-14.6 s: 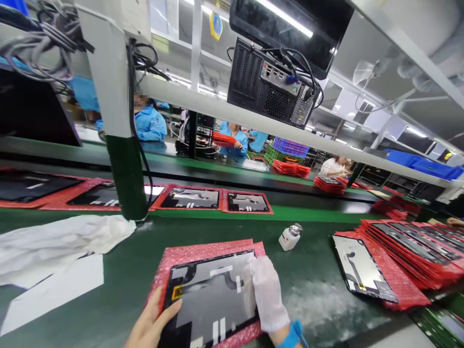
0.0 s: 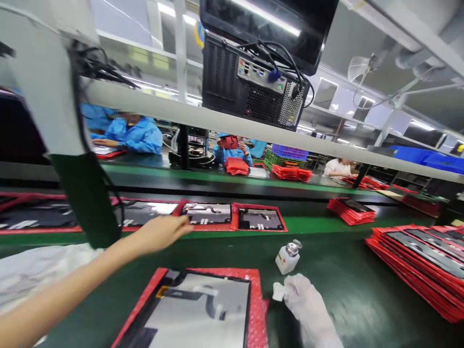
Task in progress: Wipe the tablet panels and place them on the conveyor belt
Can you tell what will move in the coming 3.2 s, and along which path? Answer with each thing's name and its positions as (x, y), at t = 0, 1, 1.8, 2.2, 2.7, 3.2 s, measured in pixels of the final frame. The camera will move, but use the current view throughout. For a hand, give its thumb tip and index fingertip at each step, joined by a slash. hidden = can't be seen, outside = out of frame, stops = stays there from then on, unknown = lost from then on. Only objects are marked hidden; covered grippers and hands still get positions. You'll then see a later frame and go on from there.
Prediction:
tablet panel: (194, 313) (191, 333) (185, 336) (186, 337) (189, 342) (211, 274)
red bubble wrap sleeve: (197, 309) (188, 343) outside outside outside outside
small white wiping cloth: (281, 291) (231, 308) (190, 323) (169, 330) (203, 270) (226, 248)
right hand: (259, 281)/(260, 279) (241, 303)/(239, 308) unknown

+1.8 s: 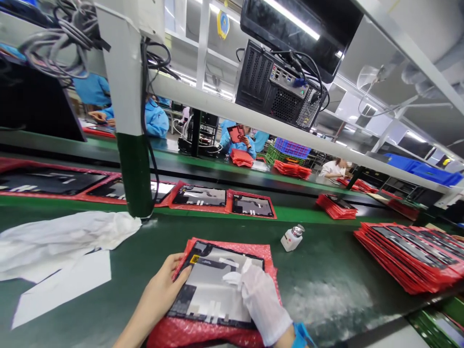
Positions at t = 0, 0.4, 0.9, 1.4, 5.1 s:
tablet panel: (216, 285) (218, 285) (225, 286) (242, 239) (202, 201)
red bubble wrap sleeve: (216, 293) (218, 293) (217, 296) (220, 298) (202, 204)
small white wiping cloth: (220, 277) (202, 282) (233, 237) (257, 220) (235, 257)
left hand: (191, 265)/(187, 259) (190, 265)/(185, 258) (198, 261)/(200, 249) (190, 257)/(195, 256) (196, 262)/(187, 265)

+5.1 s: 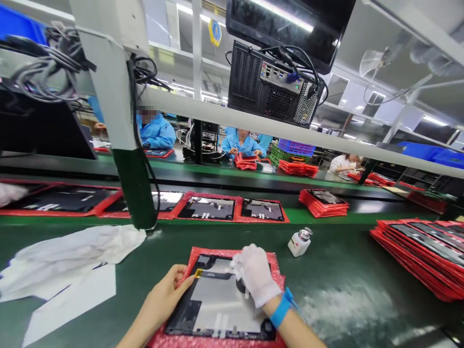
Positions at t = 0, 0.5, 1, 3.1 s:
red bubble wrap sleeve: (223, 296) (222, 301) (226, 300) (234, 306)
small white wiping cloth: (239, 265) (219, 287) (228, 263) (308, 278)
left hand: (196, 273)/(189, 276) (189, 274)/(179, 285) (198, 270)/(188, 267) (205, 282)/(199, 254)
right hand: (239, 258)/(238, 268) (218, 294)/(221, 296) (229, 256)/(226, 257) (317, 297)/(302, 272)

